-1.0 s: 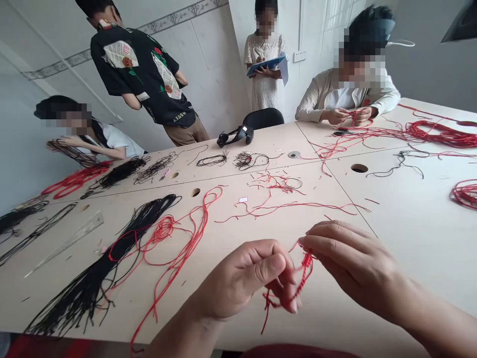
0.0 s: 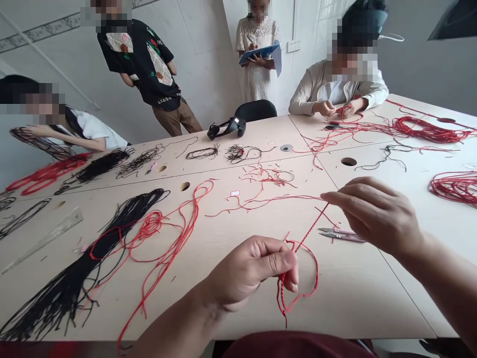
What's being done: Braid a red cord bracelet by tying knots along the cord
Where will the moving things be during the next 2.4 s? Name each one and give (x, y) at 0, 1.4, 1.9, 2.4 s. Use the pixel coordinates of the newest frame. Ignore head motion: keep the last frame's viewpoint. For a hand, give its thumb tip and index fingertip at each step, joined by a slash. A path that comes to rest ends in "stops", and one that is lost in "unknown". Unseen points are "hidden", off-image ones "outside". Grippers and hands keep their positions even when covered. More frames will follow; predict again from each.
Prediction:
red braided cord bracelet: (297, 273) (291, 244) (276, 241) (308, 271)
left hand: (308, 255)/(300, 289) (305, 240)/(298, 241) (291, 237)/(277, 208) (321, 275)/(303, 270)
right hand: (341, 198)/(316, 202) (302, 260)/(306, 286) (302, 309)/(311, 331) (314, 265)/(310, 273)

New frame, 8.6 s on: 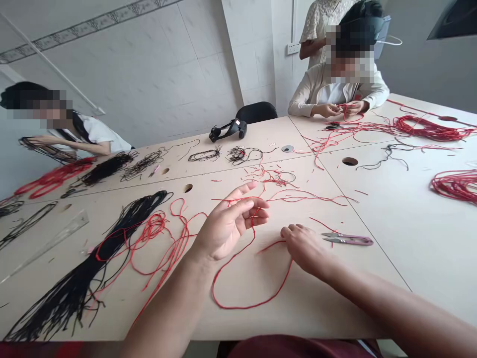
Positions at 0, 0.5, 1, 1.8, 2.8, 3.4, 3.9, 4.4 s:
red braided cord bracelet: (250, 278) (288, 275) (271, 258) (284, 234) (299, 255) (288, 278) (290, 246) (282, 254)
thin red cord strand: (282, 199) (282, 199) (282, 199) (282, 199) (282, 199) (272, 199) (265, 219) (318, 257)
left hand: (257, 202)/(256, 183) (285, 228)/(272, 168) (274, 202)/(289, 196) (272, 211)/(289, 210) (283, 251)/(280, 263) (287, 263)/(287, 269) (278, 234)/(277, 242) (264, 216)/(267, 219)
right hand: (279, 246)/(280, 240) (313, 229)/(316, 246) (293, 215)/(287, 225) (303, 210)/(309, 219) (323, 236)/(321, 242) (290, 191)/(291, 187) (302, 255)/(296, 270) (345, 266)/(333, 251)

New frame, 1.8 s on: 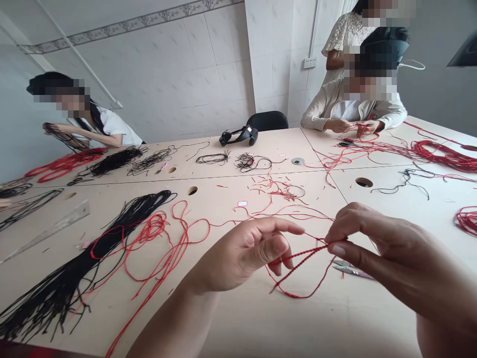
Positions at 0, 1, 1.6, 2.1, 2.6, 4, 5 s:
red braided cord bracelet: (302, 266) (315, 291) (296, 310) (299, 272) (291, 282) (321, 300) (298, 288)
thin red cord strand: (272, 214) (272, 214) (280, 212) (275, 239) (335, 295) (325, 263) (304, 270)
left hand: (292, 239)/(307, 236) (296, 283)/(291, 297) (295, 291)/(295, 300) (286, 255)/(284, 265) (273, 234)/(277, 239) (332, 286)/(329, 296) (290, 244)/(293, 249)
right hand: (324, 240)/(330, 251) (342, 270)/(338, 276) (299, 207)/(301, 202) (314, 287)/(307, 305) (361, 305)/(347, 284) (322, 269)/(321, 265) (317, 294)/(319, 310)

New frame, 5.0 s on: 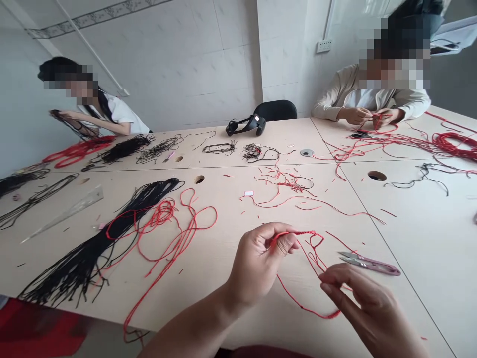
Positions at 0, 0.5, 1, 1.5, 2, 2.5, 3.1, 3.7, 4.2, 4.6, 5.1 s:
red braided cord bracelet: (306, 273) (298, 277) (310, 282) (322, 297) (331, 306) (333, 311) (338, 325) (337, 321) (334, 317) (330, 312) (329, 310)
thin red cord strand: (313, 257) (308, 271) (331, 273) (326, 237) (324, 259) (325, 272) (330, 276) (322, 272) (322, 270) (321, 273) (320, 267)
left hand: (299, 232)/(301, 237) (305, 239)/(302, 230) (315, 252)/(306, 245) (336, 271)/(322, 252) (328, 276)/(313, 238) (335, 286)/(316, 239) (348, 307)/(327, 252) (333, 285)/(313, 234) (329, 280)/(310, 227) (324, 275)/(304, 222) (319, 263)/(301, 221)
right hand: (322, 281)/(324, 296) (321, 300)/(322, 312) (364, 264)/(349, 263) (344, 260)/(334, 278) (344, 242)/(326, 243) (337, 248)/(324, 258) (339, 235)/(332, 250) (327, 262)/(322, 271) (341, 248)/(320, 253) (325, 268)/(322, 272) (322, 253)/(324, 250)

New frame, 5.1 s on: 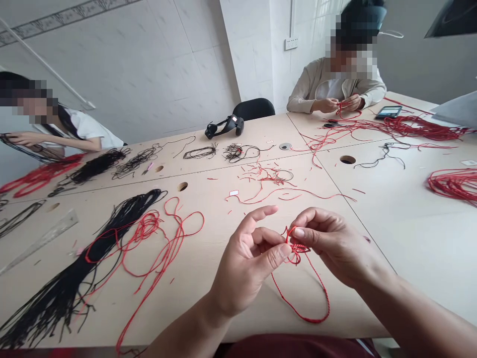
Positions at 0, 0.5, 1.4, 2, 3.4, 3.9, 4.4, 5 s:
red braided cord bracelet: (302, 283) (301, 282) (300, 283) (295, 283) (291, 288) (286, 287) (289, 287) (303, 280)
thin red cord strand: (293, 249) (292, 247) (290, 245) (283, 239) (291, 251) (285, 255) (286, 261) (292, 240)
left hand: (292, 245)/(276, 210) (291, 241)/(276, 209) (287, 240)/(273, 210) (280, 227)/(267, 208) (291, 235)/(287, 235) (279, 213)/(270, 213) (276, 211)/(267, 205) (285, 224)/(285, 229)
right hand: (292, 235)/(297, 233) (288, 236)/(295, 230) (287, 235)/(295, 231) (295, 253)/(286, 233) (308, 276)/(306, 296) (310, 307)/(310, 327) (341, 310)/(314, 289) (296, 239)/(298, 253)

